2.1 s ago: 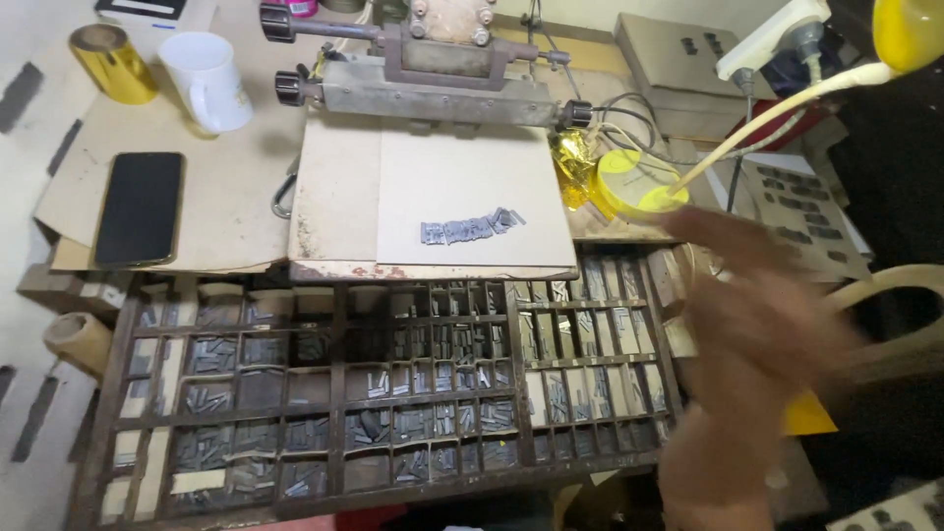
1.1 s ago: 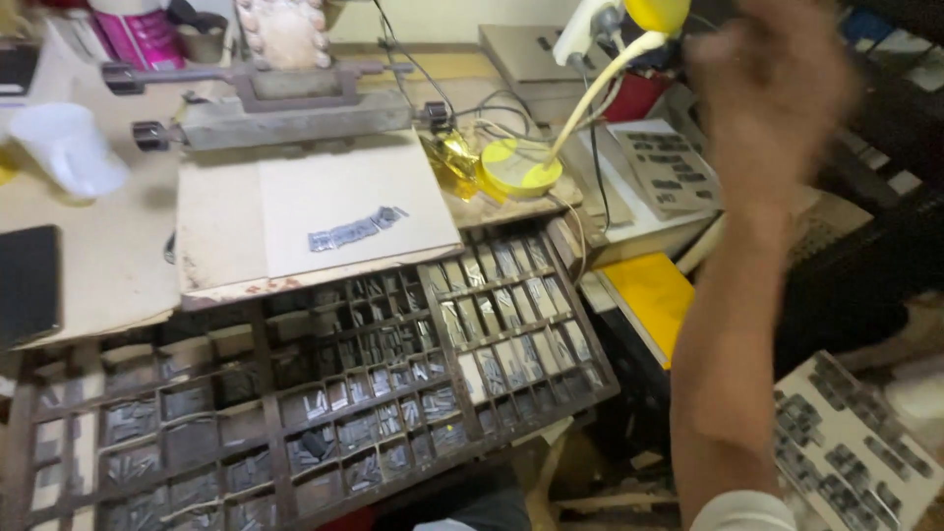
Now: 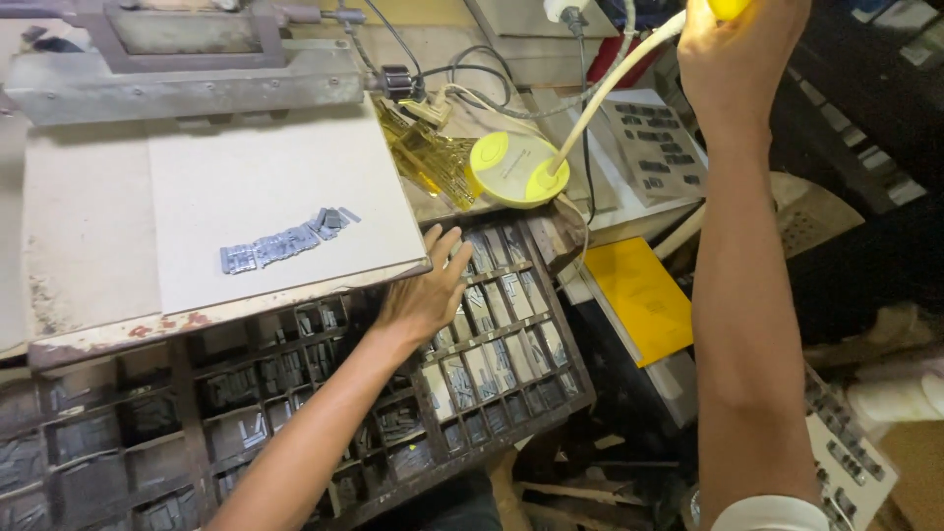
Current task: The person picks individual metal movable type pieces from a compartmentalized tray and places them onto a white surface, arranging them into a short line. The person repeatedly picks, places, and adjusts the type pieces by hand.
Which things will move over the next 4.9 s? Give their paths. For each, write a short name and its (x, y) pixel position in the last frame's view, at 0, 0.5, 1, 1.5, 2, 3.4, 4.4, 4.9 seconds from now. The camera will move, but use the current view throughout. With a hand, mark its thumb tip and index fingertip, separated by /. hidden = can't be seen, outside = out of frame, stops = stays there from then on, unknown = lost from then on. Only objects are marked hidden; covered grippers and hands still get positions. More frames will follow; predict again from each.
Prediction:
yellow gooseneck desk lamp: (519, 168) (504, 163) (505, 165) (499, 167) stops
line of metal type: (282, 245) (282, 245) (282, 245) (282, 245) (282, 245) (250, 249) (243, 255) (242, 254)
left hand: (460, 287)/(467, 245) (496, 232)/(510, 181) (534, 204)/(512, 167) (512, 199)/(510, 174) (326, 384)/(335, 373) (185, 277)/(189, 233) (192, 289)/(180, 236) (233, 319)/(234, 269)
right hand: outside outside (605, 92)/outside (647, 74)/outside (429, 266)/(421, 246) (329, 247)/(303, 241) (308, 244)/(275, 195) (320, 267)/(290, 213)

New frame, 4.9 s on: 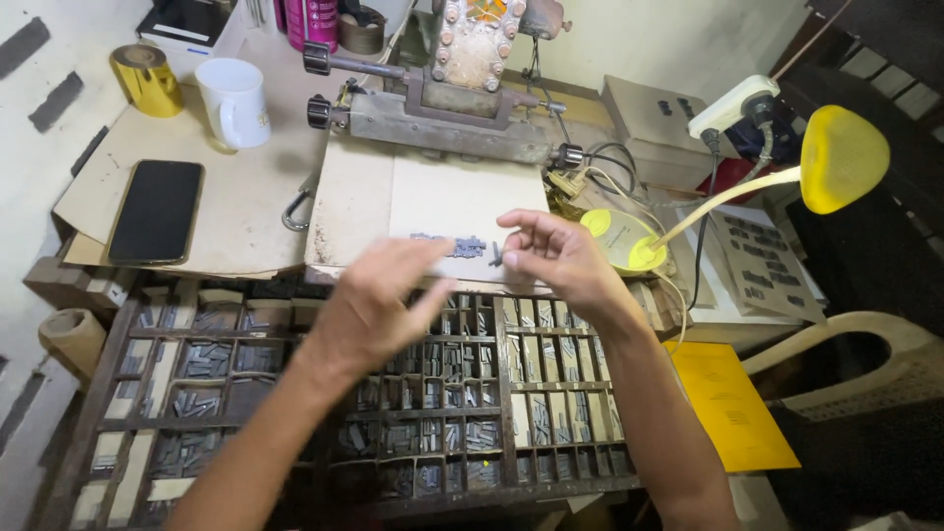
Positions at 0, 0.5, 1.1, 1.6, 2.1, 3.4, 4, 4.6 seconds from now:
small bunch of metal type: (496, 255) (466, 385) (438, 463) (441, 462) (449, 455) (483, 403) (490, 391) (490, 399)
left hand: (450, 282)/(468, 247) (463, 398)/(470, 372) (448, 469)/(450, 453) (452, 465)/(454, 454) (457, 448)/(464, 444) (493, 413)/(498, 397) (488, 395)/(499, 389) (488, 395)/(501, 386)
right hand: (508, 267)/(498, 224) (480, 387)/(476, 363) (454, 463)/(452, 449) (462, 461)/(456, 445) (480, 457)/(475, 438) (607, 320)/(604, 315) (505, 394)/(505, 382) (494, 402)/(499, 398)

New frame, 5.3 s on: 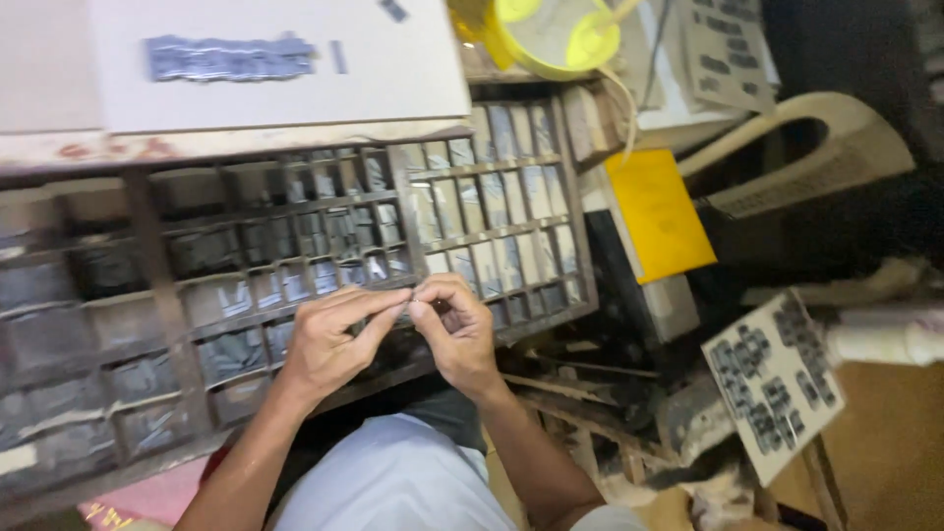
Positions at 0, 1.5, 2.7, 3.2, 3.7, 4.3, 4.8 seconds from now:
line of metal type: (230, 59) (230, 59) (230, 59) (231, 62) (207, 65) (194, 66) (194, 66)
small bunch of metal type: (407, 298) (385, 306) hidden hidden hidden hidden hidden
small bunch of metal type: hidden hidden hidden hidden hidden (297, 44) (260, 56)
left hand: (393, 303)/(413, 294) (379, 305)/(393, 291) (188, 256)/(169, 226) (149, 124)/(139, 54) (137, 104)/(127, 15) (178, 95)/(185, 23) (254, 62)/(251, 51)
right hand: (415, 299)/(421, 298) (394, 307)/(399, 298) (500, 137)/(503, 104) (326, 48)/(305, 20) (294, 72)/outside (302, 55)/outside outside

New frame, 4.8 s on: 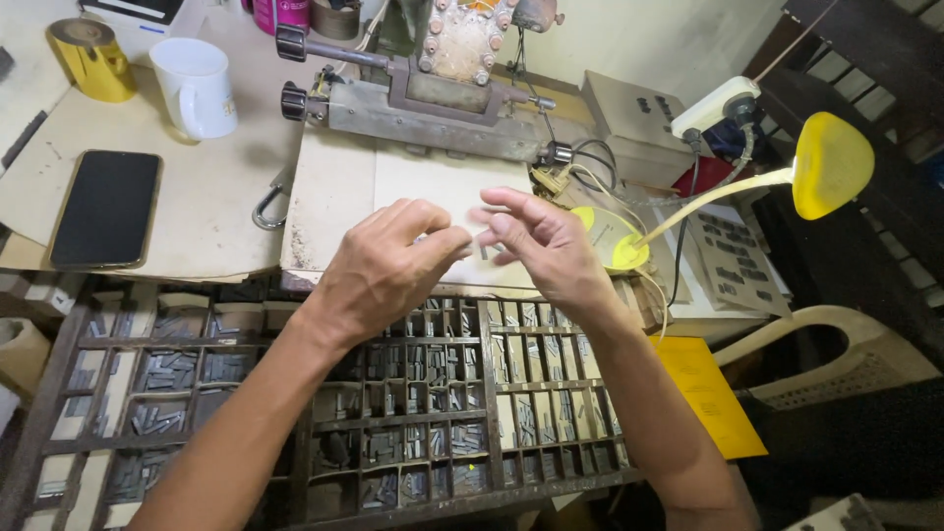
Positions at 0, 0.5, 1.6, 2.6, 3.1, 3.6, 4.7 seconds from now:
small bunch of metal type: (465, 248) (427, 340) (449, 375) (416, 398) (414, 394) (417, 398) (437, 447)
left hand: (463, 250)/(460, 245) (425, 345)/(435, 331) (445, 380)/(456, 370) (414, 400)/(424, 386) (410, 393)/(419, 377) (414, 395)/(426, 382) (441, 450)/(451, 440)
right hand: (491, 220)/(481, 193) (515, 277)/(510, 250) (459, 376)/(467, 349) (420, 402)/(420, 392) (419, 399)/(421, 389) (424, 401)/(423, 397) (512, 387)/(512, 378)

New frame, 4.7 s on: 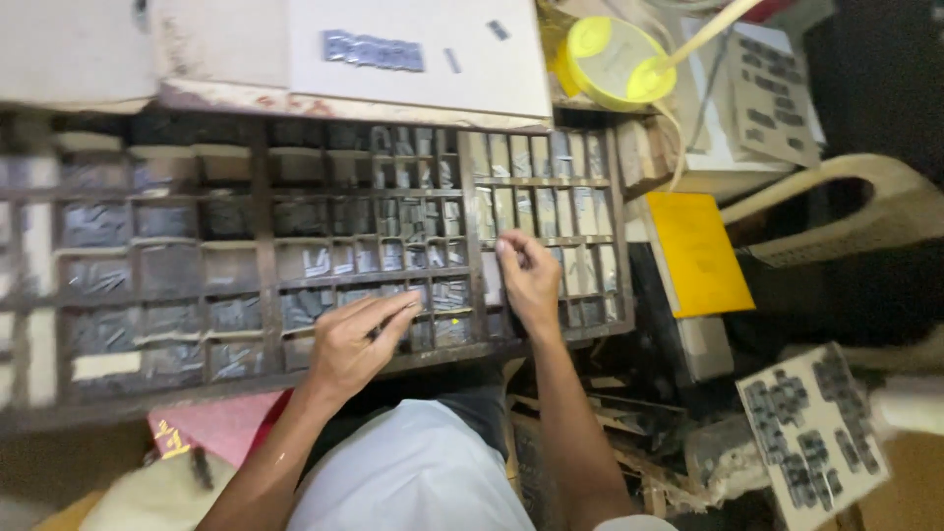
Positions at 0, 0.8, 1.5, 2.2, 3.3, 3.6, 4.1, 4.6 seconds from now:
small bunch of metal type: (407, 304) (407, 301) (405, 303) (430, 317) hidden hidden hidden hidden
thin metal type piece: (451, 60) (451, 60) (451, 60) (451, 60) (451, 60) (451, 60) (436, 189) (441, 222)
left hand: (413, 307)/(423, 297) (407, 301)/(421, 282) (410, 305)/(418, 291) (433, 330)/(437, 304) (285, 458)/(299, 444) (349, 254)/(353, 235) (412, 201)/(417, 180) (418, 228)/(433, 212)
right hand: (498, 243)/(499, 233) (416, 306)/(418, 294) (452, 300)/(448, 287) (611, 277)/(606, 267) (471, 92)/(465, 68) (452, 63)/(451, 24) (431, 204)/(450, 161) (442, 240)/(464, 202)

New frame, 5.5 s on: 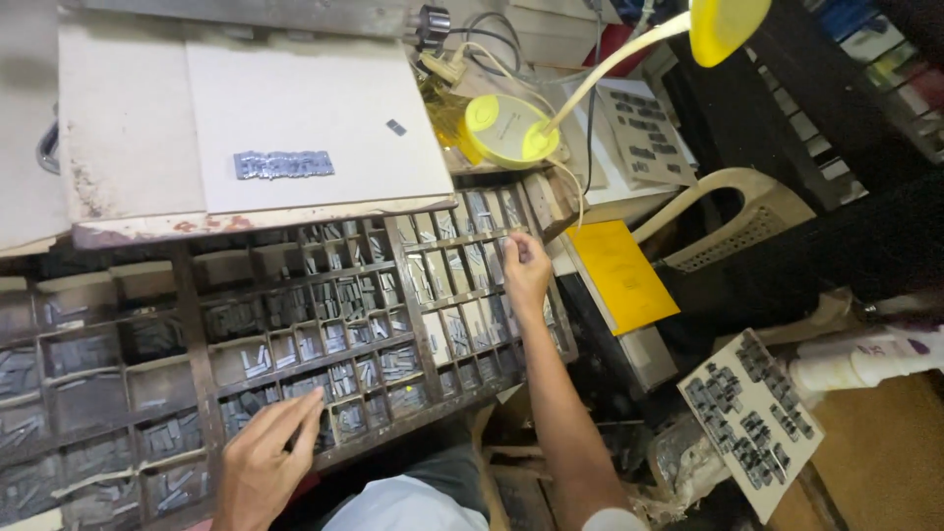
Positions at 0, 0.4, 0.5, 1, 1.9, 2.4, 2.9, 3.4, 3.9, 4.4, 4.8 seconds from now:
short row of metal type: hidden hidden hidden hidden (348, 165) (353, 164) (316, 303) (305, 365) (302, 369) (319, 370) (320, 368)
flat rectangular metal spacer: (395, 127) (395, 127) (395, 127) (395, 127) (395, 127) (395, 127) (395, 127) (398, 143) (379, 155) stops
left hand: (319, 412)/(321, 389) (305, 400)/(308, 383) (283, 375)/(287, 361) (280, 243)/(233, 170) (279, 249)/(263, 177) (321, 248)/(307, 187) (296, 313)/(308, 292) (314, 364)/(321, 350) (308, 367)/(316, 347) (320, 367)/(334, 343) (325, 368)/(336, 343)
right hand: (507, 242)/(502, 238) (511, 219)/(505, 209) (501, 218)/(497, 209) (324, 186)/(297, 135) (353, 182)/(327, 130) (352, 181)/(355, 134) (338, 300)/(316, 250) (404, 146)/(393, 131) (370, 311)/(361, 307) (328, 372)/(328, 357) (331, 370)/(332, 358)

